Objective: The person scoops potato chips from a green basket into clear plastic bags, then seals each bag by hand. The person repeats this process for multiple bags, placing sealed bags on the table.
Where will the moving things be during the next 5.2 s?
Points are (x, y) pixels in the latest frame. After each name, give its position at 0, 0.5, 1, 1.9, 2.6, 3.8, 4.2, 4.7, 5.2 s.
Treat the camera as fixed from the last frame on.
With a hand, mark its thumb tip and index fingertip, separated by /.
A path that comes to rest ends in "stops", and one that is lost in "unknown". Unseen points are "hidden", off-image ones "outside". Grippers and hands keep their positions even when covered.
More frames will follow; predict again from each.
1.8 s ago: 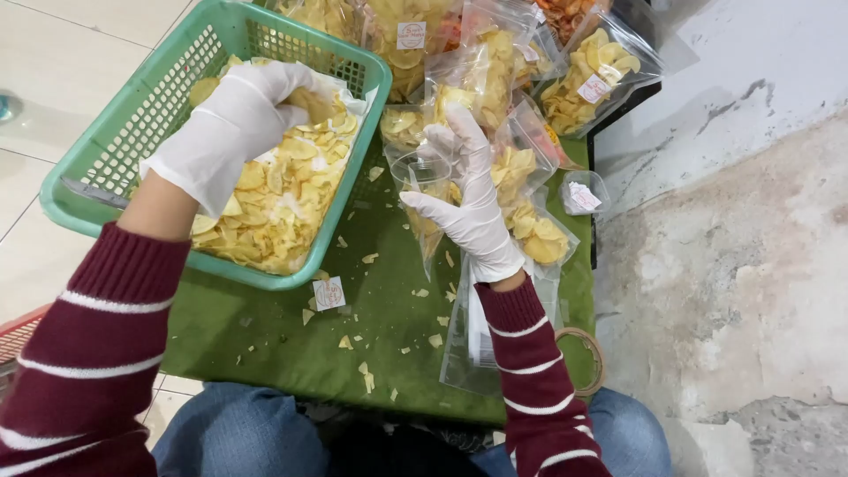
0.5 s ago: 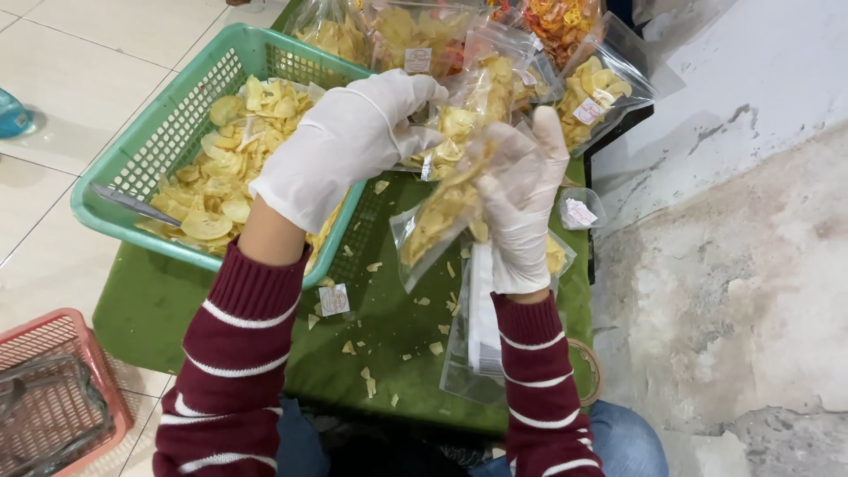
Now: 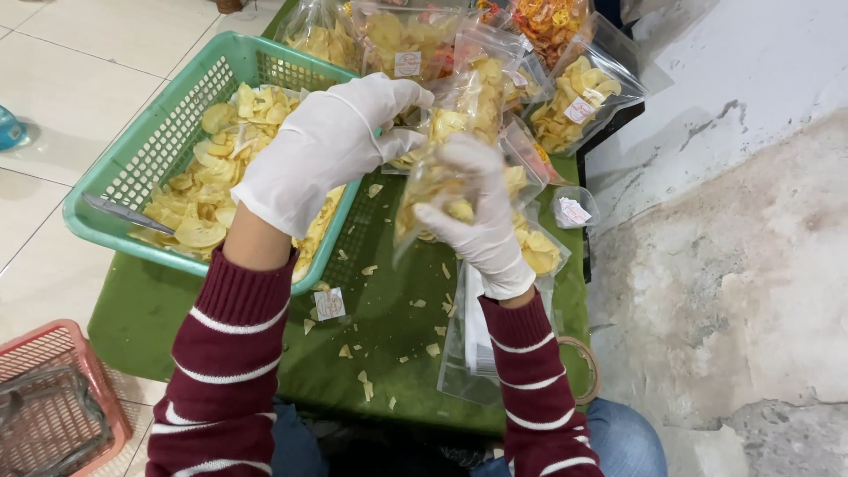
clear plastic zip bag of potato chips: (431, 196) (414, 203) (411, 213) (445, 197) (449, 203) (462, 189) (463, 189) (467, 186) (463, 174)
left hand: (416, 136)/(426, 99) (413, 139)/(417, 106) (411, 147)/(417, 114) (433, 177)/(431, 174) (473, 187)/(472, 168) (438, 200)/(438, 176) (439, 196)/(442, 178) (452, 174)/(457, 172) (436, 151)/(439, 156)
right hand: (413, 203)/(428, 161) (407, 211)/(415, 208) (413, 214)/(431, 216) (478, 209)/(461, 174) (437, 191)/(467, 143) (496, 168)/(496, 164) (488, 165)/(486, 163) (501, 163)/(513, 166) (518, 161)/(502, 176)

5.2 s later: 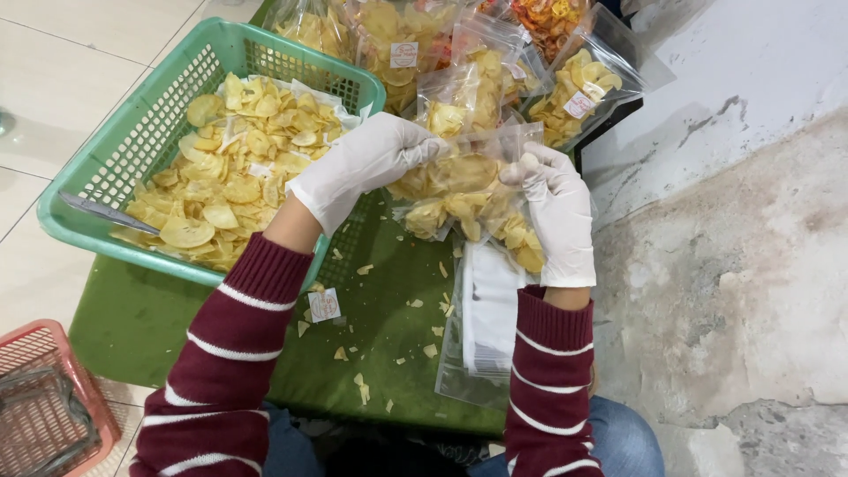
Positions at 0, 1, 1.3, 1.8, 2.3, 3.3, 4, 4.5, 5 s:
clear plastic zip bag of potato chips: (464, 172) (431, 188) (428, 191) (423, 239) (428, 223) (447, 196) (452, 199) (433, 188) (411, 211)
left hand: (436, 148)/(439, 153) (421, 100)/(420, 47) (433, 109)/(439, 65) (440, 120)/(449, 77) (445, 203)/(444, 183) (454, 184)/(453, 170) (440, 176)/(447, 184) (291, 152)/(276, 114) (298, 223)/(293, 164)
right hand: (523, 160)/(505, 174) (458, 176)/(479, 204) (444, 187)/(465, 199) (473, 185)/(493, 213) (440, 198)/(477, 222) (490, 182)/(505, 171) (490, 187)/(494, 189) (468, 179)/(475, 185) (428, 200)/(437, 198)

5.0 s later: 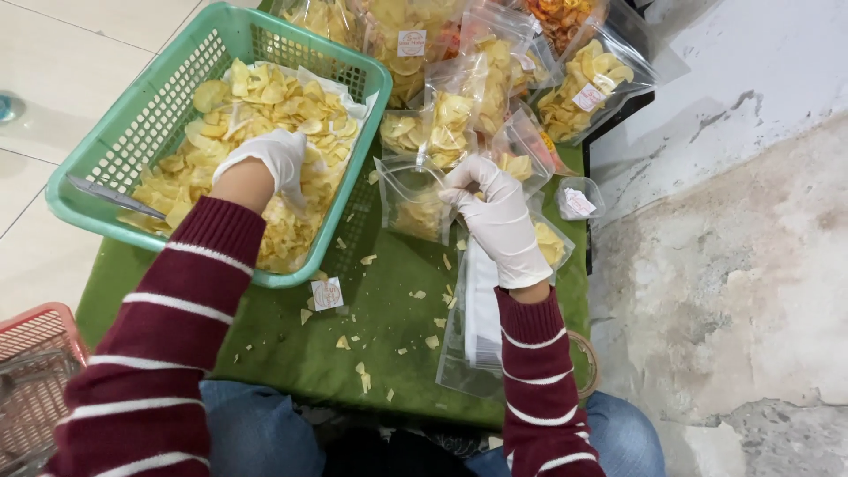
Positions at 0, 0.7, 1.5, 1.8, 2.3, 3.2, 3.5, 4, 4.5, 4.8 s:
handful of potato chips: hidden hidden (405, 109) hidden hidden hidden hidden (329, 128) (439, 136) (440, 145)
left hand: (303, 213)/(298, 153) (311, 186)/(318, 155) (400, 136)/(411, 114) (295, 198)/(304, 167) (269, 219)/(280, 175) (308, 210)/(302, 208) (309, 209)/(303, 192) (327, 151)/(351, 114) (443, 156)/(451, 97) (442, 166)/(453, 111)
right hand: (433, 191)/(443, 189) (434, 190)/(445, 187) (450, 183)/(457, 187) (437, 186)/(448, 182) (440, 184)/(452, 180) (437, 186)/(448, 181) (437, 187)/(448, 184) (445, 181)/(455, 185) (441, 187)/(450, 181) (438, 188)/(450, 179)

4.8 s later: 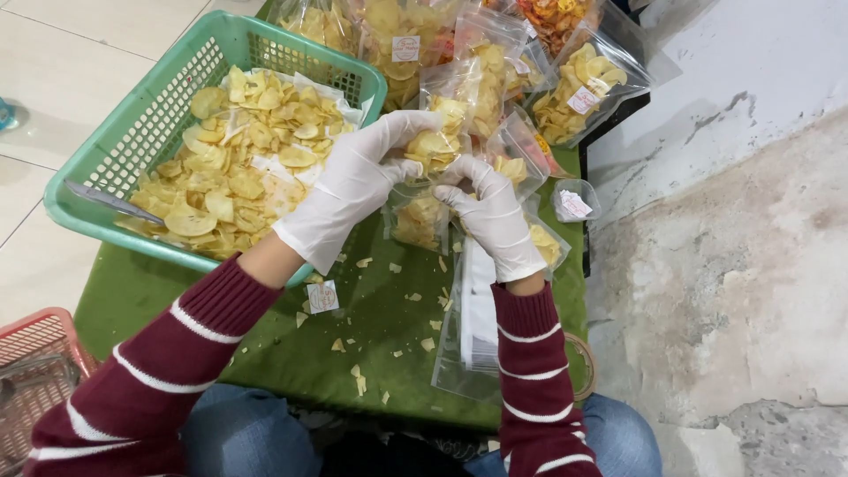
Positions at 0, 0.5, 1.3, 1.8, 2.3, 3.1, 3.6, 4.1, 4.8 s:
handful of potato chips: (429, 148) (422, 156) (420, 160) (421, 174) (424, 178) hidden hidden hidden hidden
left hand: (432, 170)/(442, 115) (424, 177)/(439, 134) (419, 174)/(436, 133) (416, 183)/(436, 137) (395, 190)/(421, 113) (426, 198)/(421, 140) (424, 207)/(407, 149) (417, 205)/(409, 194) (411, 200)/(415, 194)
right hand: (430, 191)/(441, 183) (433, 190)/(444, 184) (430, 191)/(441, 188) (422, 190)/(442, 165) (407, 192)/(411, 153) (413, 206)/(417, 173) (425, 200)/(426, 173) (422, 210)/(419, 184) (424, 212)/(422, 185)

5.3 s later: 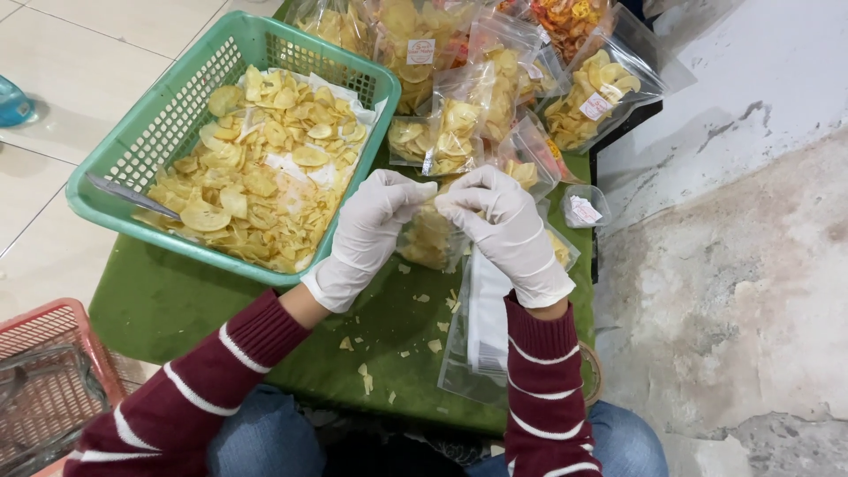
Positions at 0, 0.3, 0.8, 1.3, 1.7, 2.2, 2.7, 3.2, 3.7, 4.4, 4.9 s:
handful of potato chips: hidden hidden hidden hidden hidden hidden (284, 187) (447, 183) (437, 201) (434, 199) (430, 207)
left hand: (428, 193)/(415, 192) (421, 205)/(422, 195) (393, 174)/(384, 133) (275, 99)/(271, 81) (270, 242)/(268, 200) (293, 262)/(299, 223) (288, 208)/(290, 181) (438, 199)/(443, 167) (447, 220)/(436, 186) (440, 204)/(437, 184) (433, 198)/(426, 176)
right hand: (437, 212)/(437, 204) (446, 228)/(446, 207) (440, 210)/(449, 206) (442, 208)/(441, 212) (443, 212)/(443, 217) (446, 244)/(450, 173) (449, 235)/(445, 182) (444, 239)/(442, 199) (443, 238)/(438, 189) (446, 234)/(440, 187) (445, 229)/(437, 183)

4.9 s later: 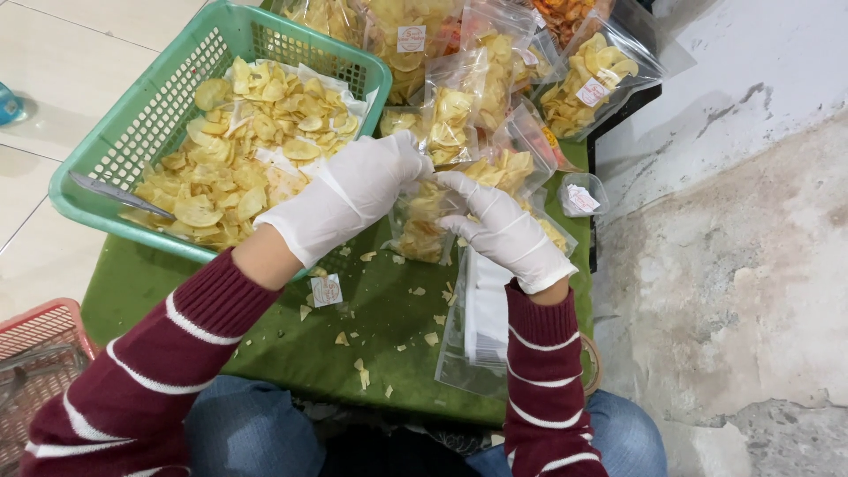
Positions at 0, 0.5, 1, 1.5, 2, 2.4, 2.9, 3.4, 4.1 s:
clear plastic zip bag of potato chips: (424, 220) (425, 220) (427, 215) (427, 206) (422, 210) (416, 207) (440, 224) (422, 211) (406, 232)
left hand: (426, 189)/(418, 167) (425, 182)/(424, 152) (400, 188)/(400, 169) (432, 193)/(424, 189) (418, 187)/(410, 187) (400, 169)/(398, 165) (384, 152)/(378, 140) (427, 190)/(414, 155) (411, 196)/(415, 176)
right hand: (438, 221)/(429, 174) (445, 225)/(441, 174) (457, 206)/(462, 197) (447, 187)/(454, 190) (432, 193)/(442, 202) (439, 183)/(445, 189) (484, 155)/(483, 168) (454, 171)/(466, 176) (412, 208)/(433, 207)

